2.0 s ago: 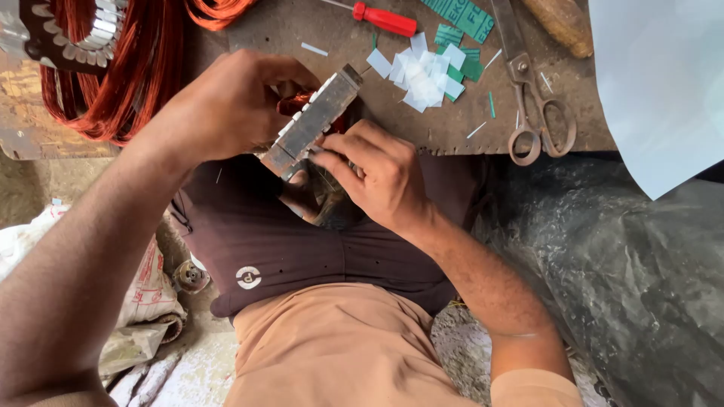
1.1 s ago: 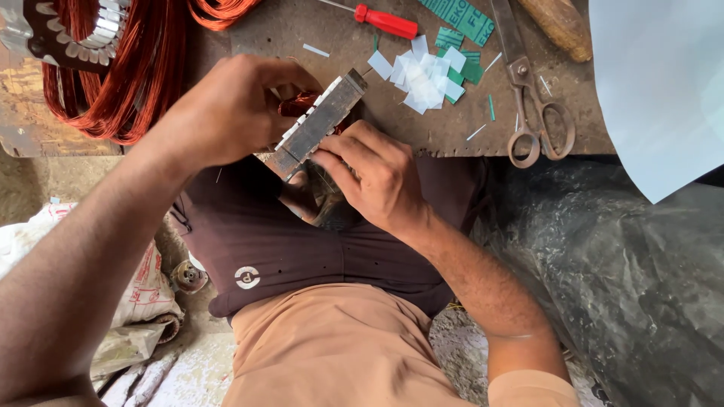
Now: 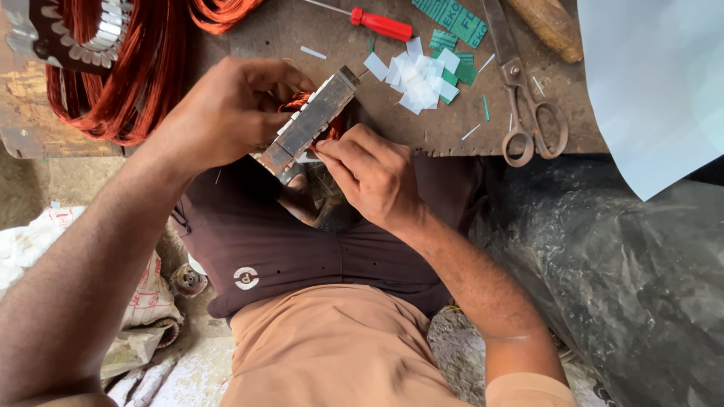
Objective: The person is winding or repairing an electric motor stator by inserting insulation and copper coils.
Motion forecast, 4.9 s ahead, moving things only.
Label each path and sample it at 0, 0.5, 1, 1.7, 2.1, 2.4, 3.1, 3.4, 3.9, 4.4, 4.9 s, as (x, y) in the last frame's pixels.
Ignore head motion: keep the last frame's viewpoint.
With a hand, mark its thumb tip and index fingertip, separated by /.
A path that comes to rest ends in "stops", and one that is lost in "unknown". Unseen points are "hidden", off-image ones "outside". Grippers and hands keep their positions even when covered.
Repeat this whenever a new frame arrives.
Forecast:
metal stator core with small copper coil: (310, 122) (310, 121) (293, 117) (294, 119) (296, 117) (296, 117) (294, 111) (291, 114) (300, 113) (290, 114) (290, 115)
left hand: (300, 121)/(315, 95) (301, 119)/(316, 90) (272, 130)/(274, 35) (274, 102)/(303, 30) (273, 94)/(295, 30) (279, 99)/(293, 28) (276, 106)/(303, 46) (270, 97)/(301, 43) (281, 95)/(301, 47) (271, 93)/(289, 45) (281, 119)/(285, 35)
right hand: (322, 151)/(325, 146) (321, 154)/(323, 138) (328, 142)/(349, 109) (312, 120)/(328, 89) (318, 111)/(332, 73) (326, 112)/(328, 104) (333, 120)/(331, 94) (314, 121)/(324, 88) (320, 115)/(324, 92) (341, 110)/(330, 91) (312, 108)/(303, 38)

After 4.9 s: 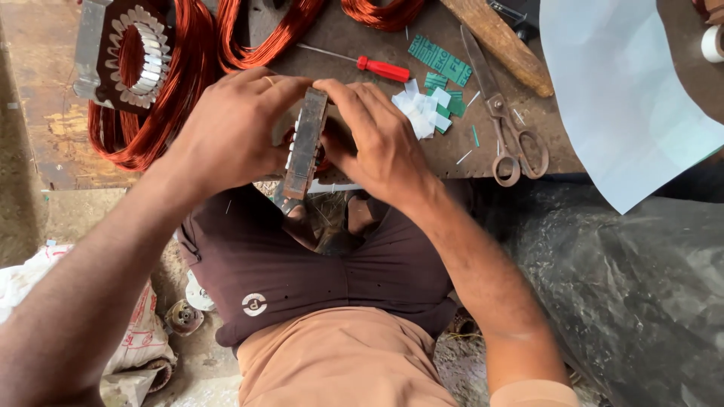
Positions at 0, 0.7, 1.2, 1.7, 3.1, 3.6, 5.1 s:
left hand: (297, 146)/(304, 77) (303, 127)/(311, 144) (305, 124)/(311, 144) (310, 125)/(311, 149) (303, 147)/(310, 115) (297, 138)/(301, 125) (295, 120)/(310, 83)
right hand: (324, 137)/(322, 79) (330, 139)/(336, 131) (320, 160)/(330, 165) (327, 169)/(335, 144) (338, 138)/(337, 130) (328, 151)/(335, 131) (357, 142)/(344, 126)

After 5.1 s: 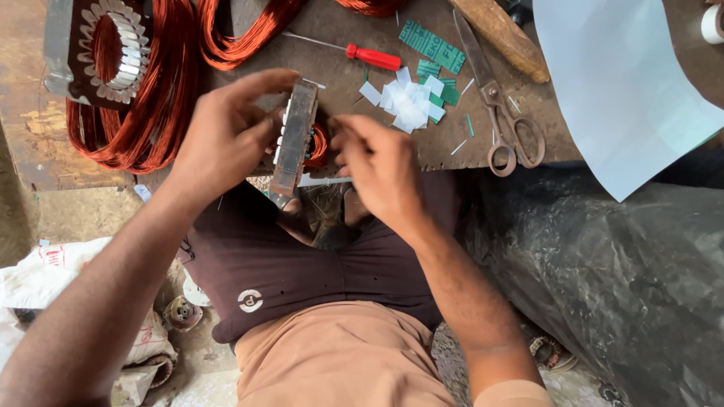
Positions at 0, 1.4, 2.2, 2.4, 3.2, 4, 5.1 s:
left hand: (282, 117)/(296, 78) (284, 142)/(293, 118) (277, 132)/(292, 121) (274, 135)/(288, 125) (287, 117)/(291, 116) (294, 130)/(306, 89) (263, 194)/(257, 192)
right hand: (347, 138)/(333, 121) (326, 141)/(324, 126) (324, 149)/(326, 134) (317, 153)/(320, 127) (315, 151)/(318, 127) (323, 148)/(329, 126) (402, 186)/(403, 179)

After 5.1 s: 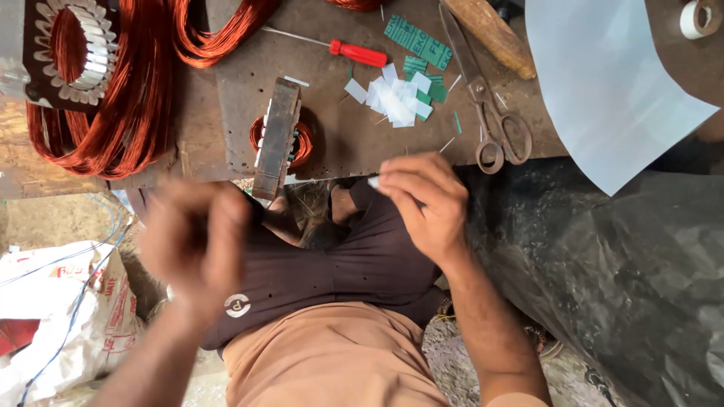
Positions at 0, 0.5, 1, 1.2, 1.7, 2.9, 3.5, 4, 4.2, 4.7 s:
small white insulation paper piece: (374, 182) (330, 238) (323, 164) (301, 133) (301, 131) hidden hidden hidden hidden hidden
left hand: (238, 196)/(231, 194) (325, 254)/(327, 234) (236, 170)/(235, 170) (262, 117)/(250, 72) (276, 126)/(276, 83) (272, 128)/(276, 82) (268, 128)/(273, 85) (263, 123)/(270, 78) (269, 119)/(273, 76) (280, 124)/(280, 82)
right hand: (384, 183)/(385, 176) (341, 243)/(347, 231) (338, 172)/(339, 168) (314, 143)/(314, 134) (306, 146)/(308, 135) (305, 141)/(303, 123) (303, 140)/(306, 128) (301, 133)/(304, 125) (300, 131)/(304, 121) (305, 142)/(322, 122)

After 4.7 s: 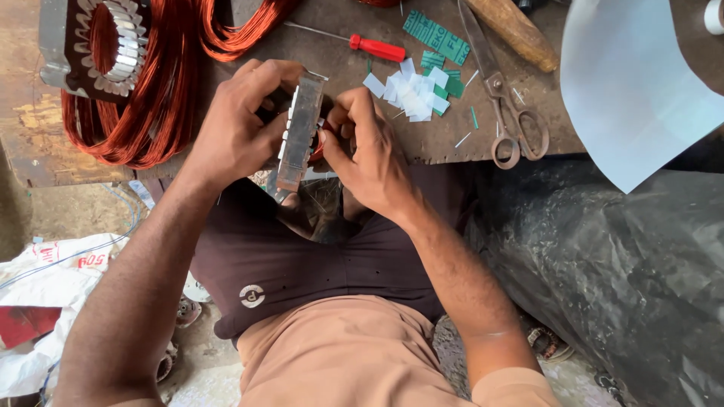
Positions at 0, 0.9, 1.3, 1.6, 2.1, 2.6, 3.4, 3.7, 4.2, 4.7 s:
metal stator core with small copper coil: (300, 133) (302, 134) (302, 132) (302, 132) (300, 132) (299, 131) (295, 115) (305, 116) (311, 116) (289, 124)
left hand: (298, 115)/(301, 74) (295, 116)/(306, 68) (291, 118)/(305, 71) (289, 117)/(301, 74) (285, 118)/(303, 76) (291, 122)/(301, 72) (301, 79)/(296, 77) (321, 90)/(307, 78) (327, 92)/(314, 83) (293, 98)/(296, 91)
right hand: (322, 134)/(339, 114) (324, 133)/(326, 125) (325, 133)/(326, 123) (324, 133)/(330, 114) (317, 124)/(338, 113) (318, 119)/(325, 106) (273, 187)/(282, 162) (277, 170)/(290, 159) (279, 172)/(285, 160) (295, 175)/(289, 154)

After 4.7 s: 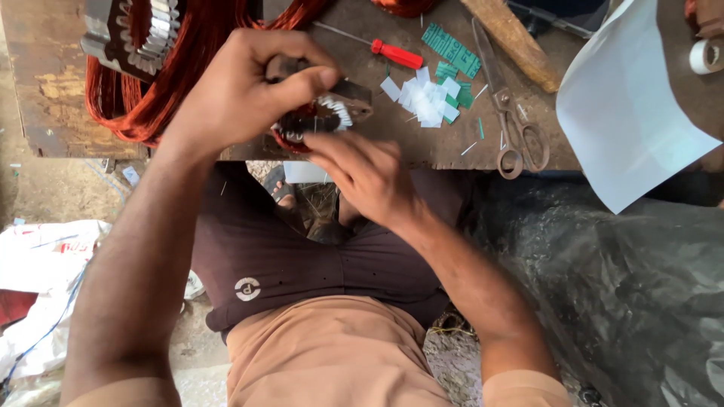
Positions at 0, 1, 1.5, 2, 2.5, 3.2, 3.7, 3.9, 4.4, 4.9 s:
metal stator core with small copper coil: (320, 104) (320, 113) (342, 109) (363, 106) (365, 102) (370, 104) (341, 114) (333, 105) (335, 99) (344, 97)
left hand: (327, 80)/(328, 75) (321, 117)/(326, 88) (363, 91)/(359, 87) (393, 89)/(380, 83) (391, 77)/(379, 71) (402, 77)/(383, 79) (369, 70)/(361, 42) (327, 75)/(317, 36) (335, 164)/(319, 130) (338, 162)/(316, 132)
right hand: (314, 158)/(313, 136) (358, 184)/(356, 176) (331, 155)/(322, 143) (318, 150)/(336, 142) (313, 148)/(321, 135) (330, 149)/(326, 145) (330, 169)/(344, 145) (333, 163)/(353, 136) (343, 158)/(352, 137) (330, 154)/(351, 140)

